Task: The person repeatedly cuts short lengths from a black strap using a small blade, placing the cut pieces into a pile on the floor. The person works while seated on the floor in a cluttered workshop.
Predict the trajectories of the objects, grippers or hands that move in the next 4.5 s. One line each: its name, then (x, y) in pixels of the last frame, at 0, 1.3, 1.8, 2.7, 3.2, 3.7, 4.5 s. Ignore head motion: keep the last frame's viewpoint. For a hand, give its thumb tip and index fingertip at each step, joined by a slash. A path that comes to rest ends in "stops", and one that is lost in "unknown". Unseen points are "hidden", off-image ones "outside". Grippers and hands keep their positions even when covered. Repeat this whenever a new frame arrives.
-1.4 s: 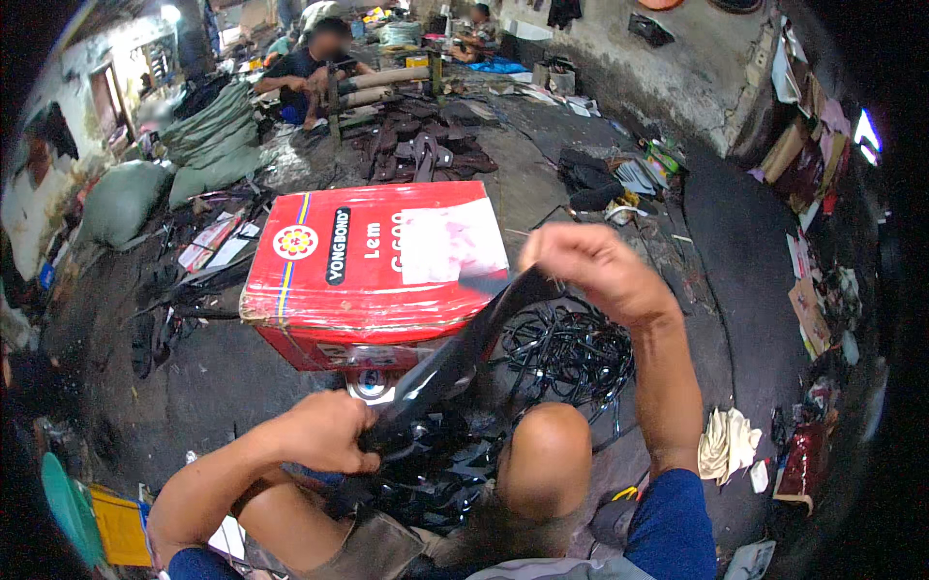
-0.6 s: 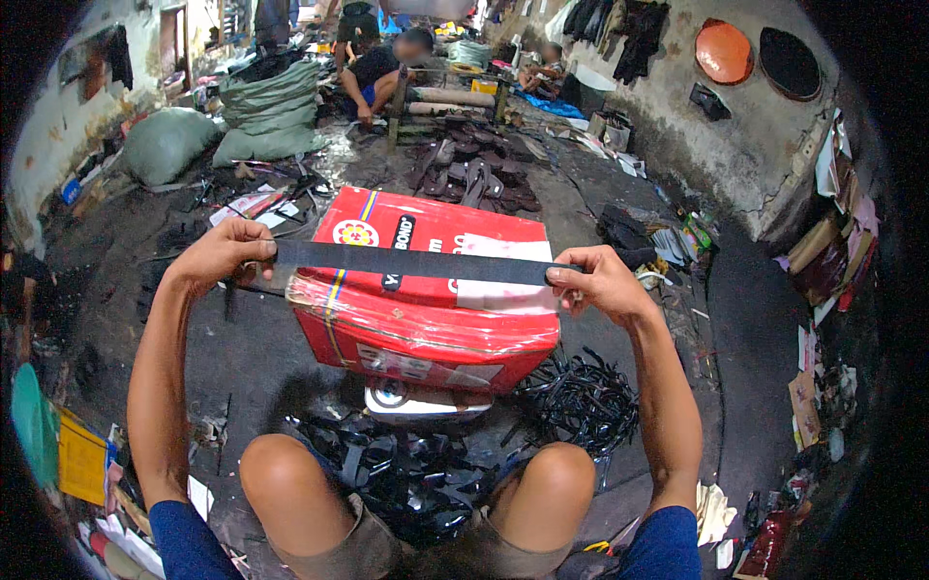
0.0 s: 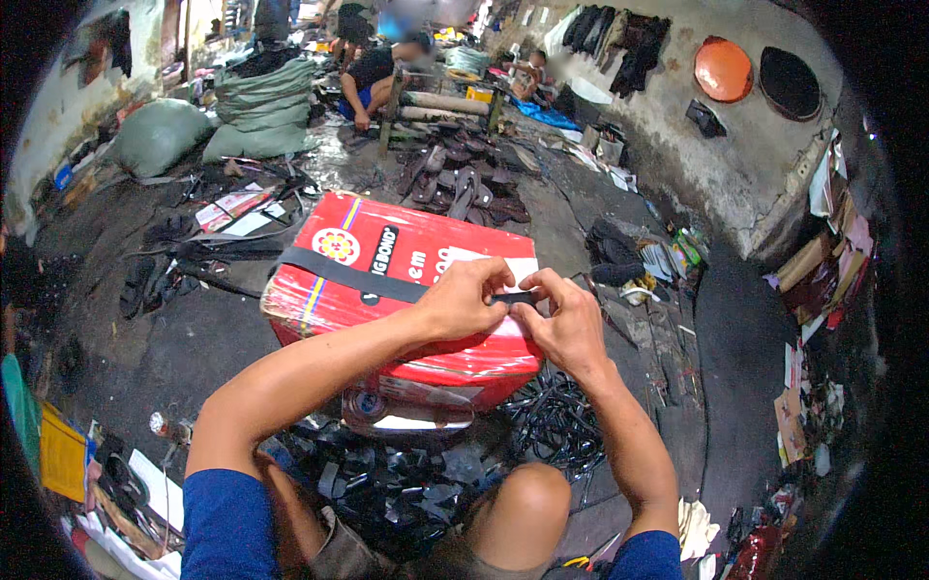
black strap: (395, 287) (393, 285) (407, 288) (403, 294) (514, 344) (531, 362) hidden
left hand: (509, 309)/(509, 282) (510, 309)/(506, 303) (532, 307)/(530, 303) (521, 305)/(521, 304) (530, 308)/(532, 306) (519, 318)/(535, 310) (523, 329)/(545, 317)
right hand: (518, 310)/(531, 289) (530, 306)/(540, 295) (545, 300)/(548, 317) (509, 344)/(505, 351) (492, 413)/(495, 413) (549, 418)/(554, 419) (424, 489)/(430, 476)

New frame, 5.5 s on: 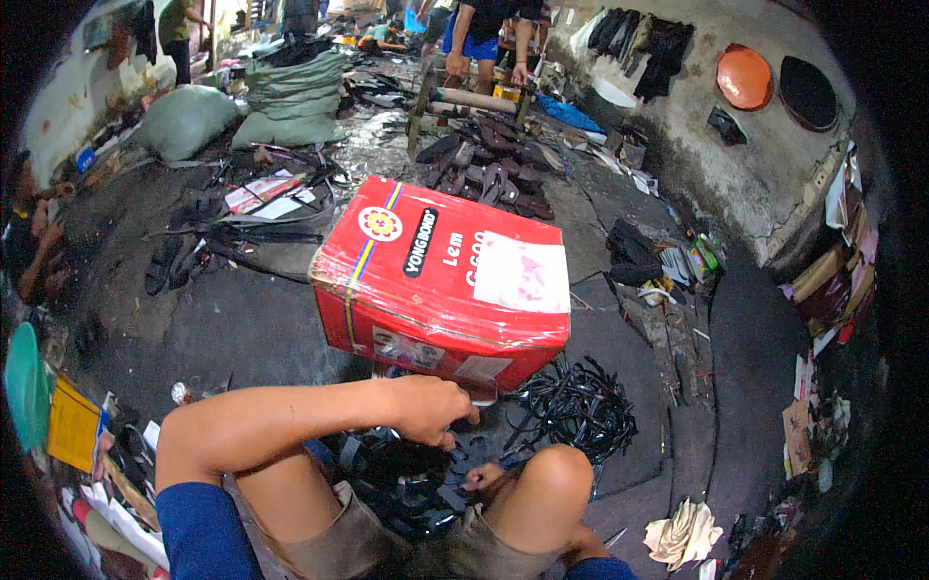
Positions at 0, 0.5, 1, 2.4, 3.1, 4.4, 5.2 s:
black strap: (462, 473) (550, 449) (636, 387) (429, 267) (435, 262) (449, 270) (538, 326)
left hand: (446, 448)/(471, 420) (534, 454)/(541, 399) (432, 481)/(428, 463) (538, 287)/(537, 268) (537, 295)/(539, 285) (562, 288)/(558, 286) (558, 285)/(555, 283)
right hand: (467, 481)/(470, 472) (532, 428)/(532, 421) (779, 255)/(764, 262) (552, 287)/(554, 272) (557, 299)/(559, 287) (588, 259)/(568, 285) (521, 374)/(521, 379)

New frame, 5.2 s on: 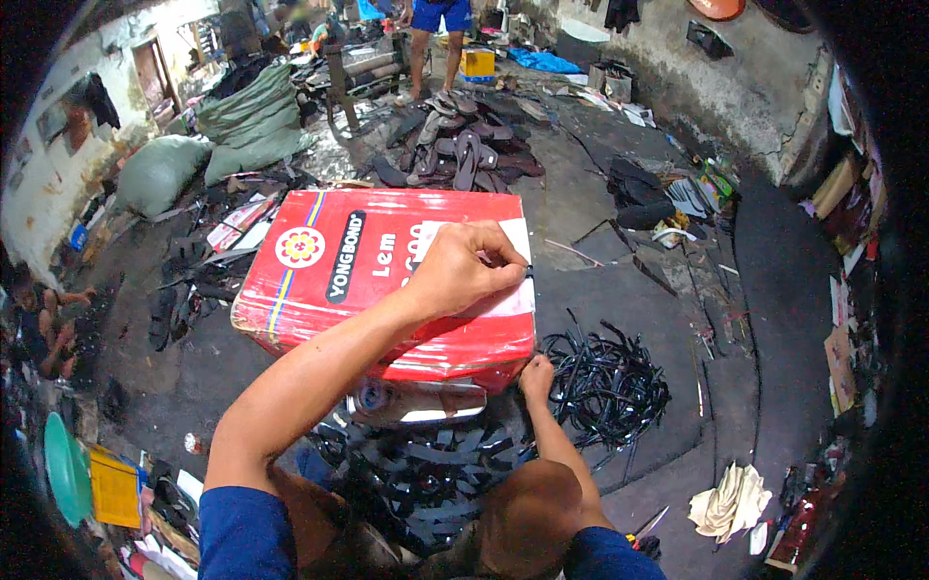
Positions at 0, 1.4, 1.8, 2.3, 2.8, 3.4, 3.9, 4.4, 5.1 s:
black strap: hidden hidden (487, 446) (436, 321) (391, 281) (370, 277) (372, 276) (372, 277) (381, 285)
left hand: (525, 269)/(523, 267) (497, 342)/(530, 313) (495, 486)/(525, 380) (287, 352)/(287, 330) (277, 223)/(275, 195) (504, 283)/(505, 266) (498, 285)/(499, 269) (499, 279)/(499, 269) (518, 280)/(516, 274)
right hand: (532, 356)/(534, 361) (466, 478)/(478, 468) (485, 462)/(503, 447) (572, 329)/(584, 306) (499, 279)/(510, 260) (522, 285)/(523, 261) (525, 282)/(525, 269) (525, 278)/(529, 265) (540, 264)/(544, 283)

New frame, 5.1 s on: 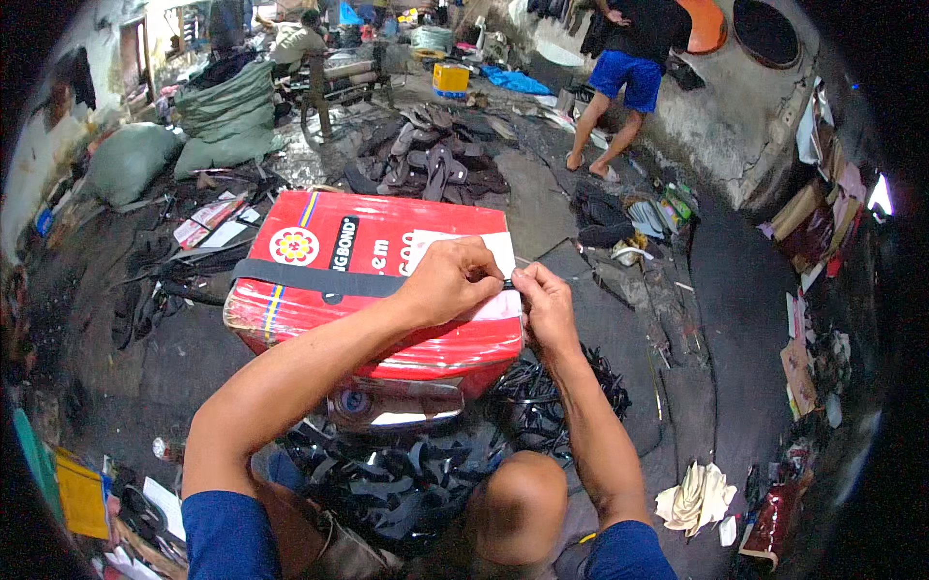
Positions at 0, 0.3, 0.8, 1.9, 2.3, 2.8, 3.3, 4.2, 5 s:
black strap: (366, 284) (365, 281) (366, 282) (523, 297) (520, 288) (520, 356) (519, 346) hidden hidden
left hand: (497, 282)/(495, 277) (503, 276)/(500, 274) (499, 275)/(496, 273) (503, 281)/(507, 277) (493, 274)/(493, 266) (523, 349)/(513, 352) (481, 320)/(490, 342) (458, 449)/(458, 422) (445, 472)/(460, 410)
right hand: (516, 269)/(518, 286) (542, 255)/(523, 287) (510, 264)/(509, 281) (575, 357)/(570, 363) (527, 278)/(524, 284) (528, 338)/(521, 353) (550, 356)/(554, 357) (462, 460)/(464, 460) (472, 465)/(478, 452)

